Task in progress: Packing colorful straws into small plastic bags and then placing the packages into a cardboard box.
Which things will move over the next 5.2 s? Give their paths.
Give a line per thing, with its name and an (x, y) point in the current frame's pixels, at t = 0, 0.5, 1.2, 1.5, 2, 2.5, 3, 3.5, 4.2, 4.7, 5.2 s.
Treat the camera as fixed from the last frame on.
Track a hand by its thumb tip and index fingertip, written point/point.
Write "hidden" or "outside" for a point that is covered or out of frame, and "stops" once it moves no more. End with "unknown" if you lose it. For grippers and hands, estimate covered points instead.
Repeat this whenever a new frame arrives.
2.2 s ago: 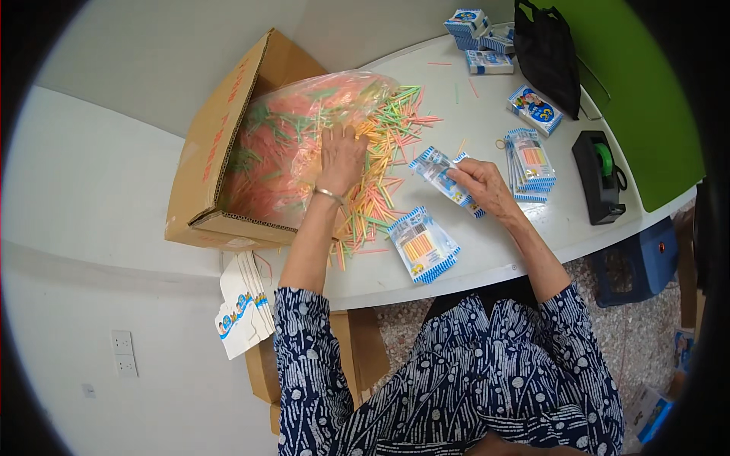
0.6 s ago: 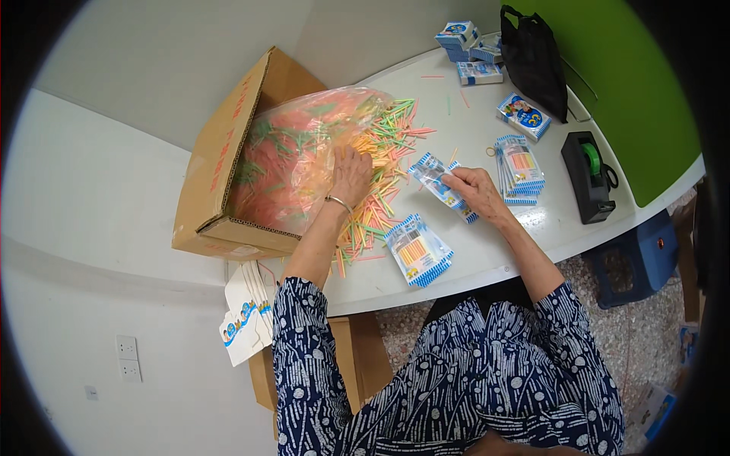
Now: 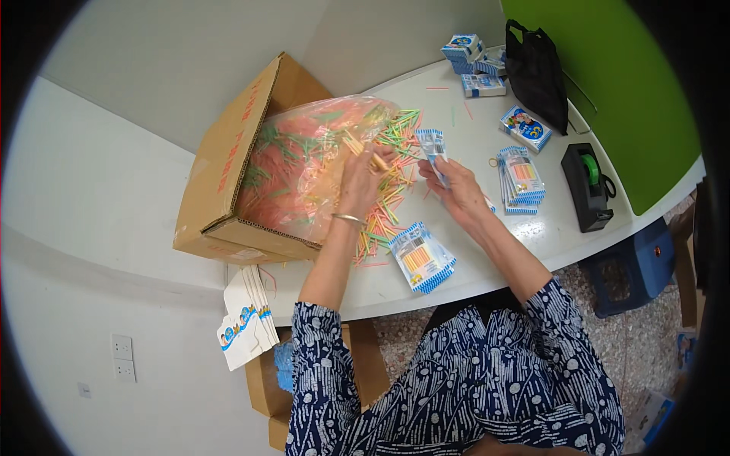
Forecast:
small blue-striped plastic bag: (435, 155) (427, 149) (430, 171) (425, 183) (422, 193) (423, 201) (427, 204) (424, 197) (427, 195) (423, 196) (414, 212)
bunch of colorful straws: (365, 152) (391, 158) (371, 164) (369, 164) (354, 161) (380, 161) (387, 170) (428, 203) (431, 202) (428, 201) (418, 216)
left hand: (370, 145)/(383, 148) (412, 155)/(415, 149) (373, 158)/(378, 159) (374, 160)/(371, 162) (358, 152)/(364, 158) (384, 151)/(409, 159) (398, 164)/(419, 169) (400, 170)/(404, 160) (418, 178)/(415, 157) (423, 189)/(416, 161) (411, 207)/(404, 179)
right hand: (437, 157)/(426, 163) (428, 148)/(417, 148) (437, 167)/(432, 170) (432, 181)/(430, 188) (430, 189)/(426, 197) (431, 197)/(424, 203) (432, 201)/(423, 208) (432, 193)/(421, 198) (433, 192)/(424, 198) (426, 207)/(425, 208) (441, 196)/(442, 194)

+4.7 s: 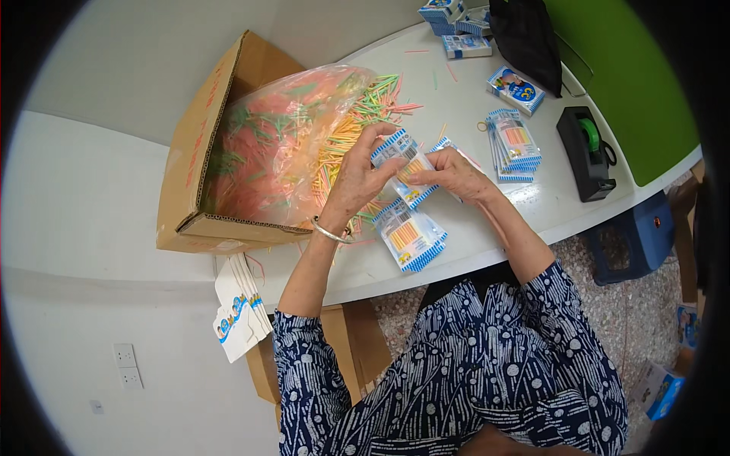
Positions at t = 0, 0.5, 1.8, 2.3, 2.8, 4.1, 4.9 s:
small blue-striped plastic bag: (405, 169) (395, 187) (407, 231) stops
small blue-striped plastic bag: (442, 151) (442, 151) (432, 170) (426, 169) (427, 177) (427, 160) (432, 128)
bunch of colorful straws: (411, 173) (400, 191) (406, 235) stops
left hand: (404, 161)/(394, 131) (392, 181)/(383, 152) (423, 156)/(418, 158) (409, 159)/(410, 155) (410, 162)/(407, 159) (348, 143)/(348, 139) (331, 114)/(332, 115)
right hand: (410, 180)/(409, 181) (425, 168)/(426, 164) (444, 164)/(444, 156) (432, 161)/(433, 160) (432, 165)/(440, 167) (439, 152)/(449, 159) (439, 130)/(435, 142)

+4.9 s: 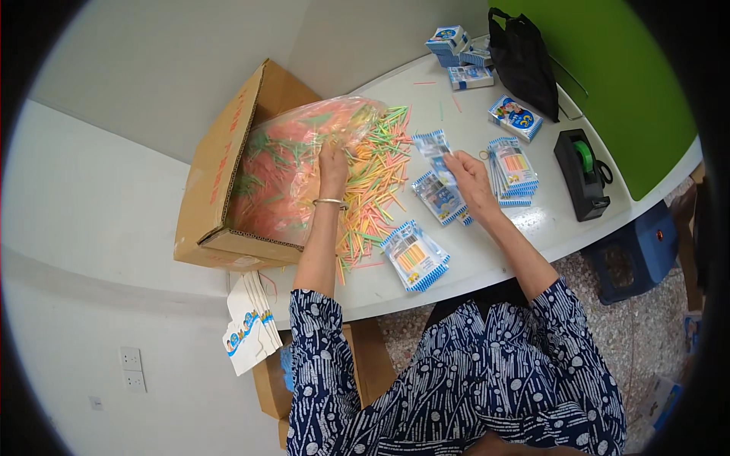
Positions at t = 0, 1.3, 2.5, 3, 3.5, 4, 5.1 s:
small blue-striped plastic bag: (437, 157) (393, 147) (415, 198) (416, 196) (414, 188) (410, 191) (420, 193)
bunch of colorful straws: (340, 144) (349, 154) (373, 162) (376, 169) (417, 192) (416, 194) (422, 198)
left hand: (345, 144)/(346, 145) (350, 152)/(355, 152) (383, 155)/(403, 156) (389, 161)/(407, 158) (393, 168)/(398, 162) (408, 176)/(403, 158) (416, 183)/(408, 164)
right hand: (443, 159)/(440, 171) (399, 144)/(396, 149) (418, 187)/(417, 194) (418, 186)/(416, 196) (421, 181)/(414, 185) (417, 198)/(418, 202) (424, 201)/(425, 205)

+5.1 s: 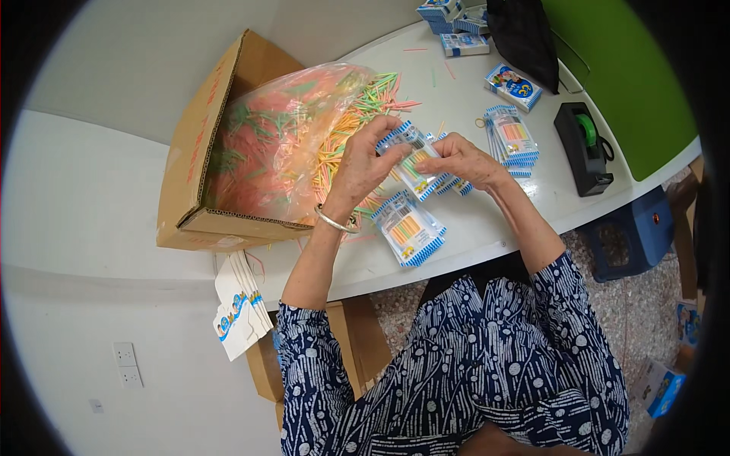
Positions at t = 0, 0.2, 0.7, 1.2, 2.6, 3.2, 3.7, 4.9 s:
small blue-striped plastic bag: (413, 161) (399, 174) (407, 224) stops
small blue-striped plastic bag: (444, 177) (444, 177) (444, 177) (416, 163) (418, 135) (421, 133) (397, 114) (355, 114)
bunch of colorful straws: (416, 166) (403, 179) (407, 226) stops
left hand: (409, 150)/(400, 130) (395, 164)/(390, 144) (395, 215)/(385, 194) (414, 153)/(401, 139) (356, 162)/(349, 147) (353, 143)/(352, 137) (336, 105)/(349, 106) (335, 119)/(336, 122)
right hand: (419, 170)/(419, 174) (428, 151)/(431, 147) (441, 159)/(448, 145) (430, 154)/(432, 138) (433, 133)/(433, 143) (433, 132)/(435, 145) (405, 113)/(396, 116) (370, 111)/(364, 110)

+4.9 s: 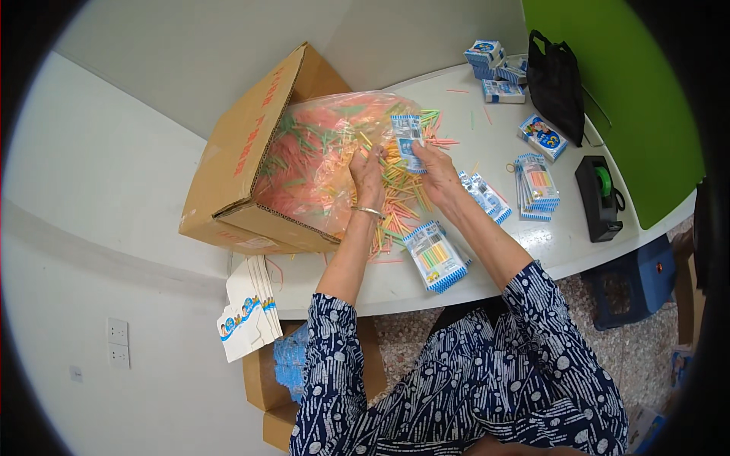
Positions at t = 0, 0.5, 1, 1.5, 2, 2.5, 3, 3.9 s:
small blue-striped plastic bag: (409, 144) (430, 159) (434, 185) (440, 192) (444, 196) (443, 191) (442, 197) (459, 185)
bunch of colorful straws: (370, 148) (373, 156) (392, 145) (406, 154) (417, 167) (446, 196) (449, 200) (461, 191)
left hand: (377, 146)/(377, 148) (374, 146)/(376, 152) (386, 128)/(404, 133) (401, 138)/(420, 143) (410, 154)/(423, 157) (425, 166)/(428, 160) (440, 181)/(435, 161) (422, 180)/(424, 170)
right hand: (413, 143)/(407, 142) (438, 164)/(433, 169) (442, 186)/(437, 193) (447, 192)/(439, 196) (450, 193)/(441, 197) (451, 190)/(441, 192) (446, 205)/(444, 211) (457, 197)/(457, 201)

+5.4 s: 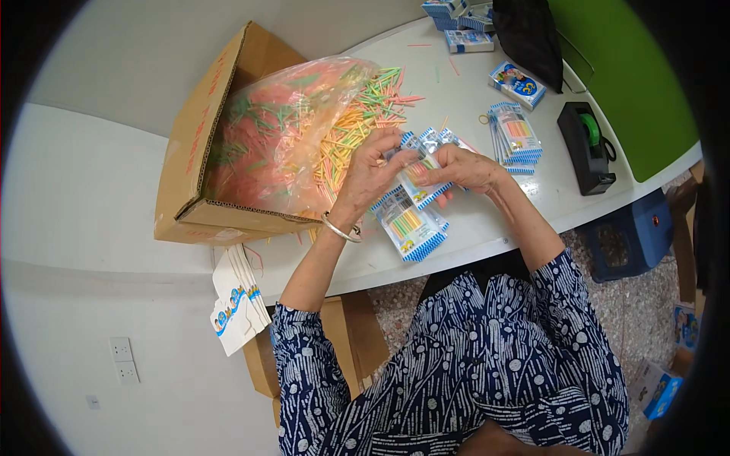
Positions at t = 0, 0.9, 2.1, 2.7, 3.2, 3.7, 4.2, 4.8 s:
small blue-striped plastic bag: (419, 171) (400, 222) hidden hidden hidden hidden hidden hidden
bunch of colorful straws: (423, 174) (401, 225) hidden hidden hidden hidden hidden hidden
stack of filled straw packets: (411, 227) (407, 225) (416, 218) (412, 230) (416, 239) (274, 374) (313, 383) (309, 366)
left hand: (408, 148)/(408, 148) (403, 239)/(379, 218) (429, 244)/(387, 190) (416, 248)/(395, 197) (423, 255)/(401, 225) (276, 373)/(259, 369) (313, 382)/(295, 376) (308, 363)/(293, 360)
right hand: (417, 181)/(424, 189) (415, 213)/(433, 203) (429, 248)/(417, 189) (422, 262)/(412, 209) (435, 256)/(424, 189) (436, 252)/(420, 178) (440, 240)/(425, 173) (441, 234)/(430, 169)

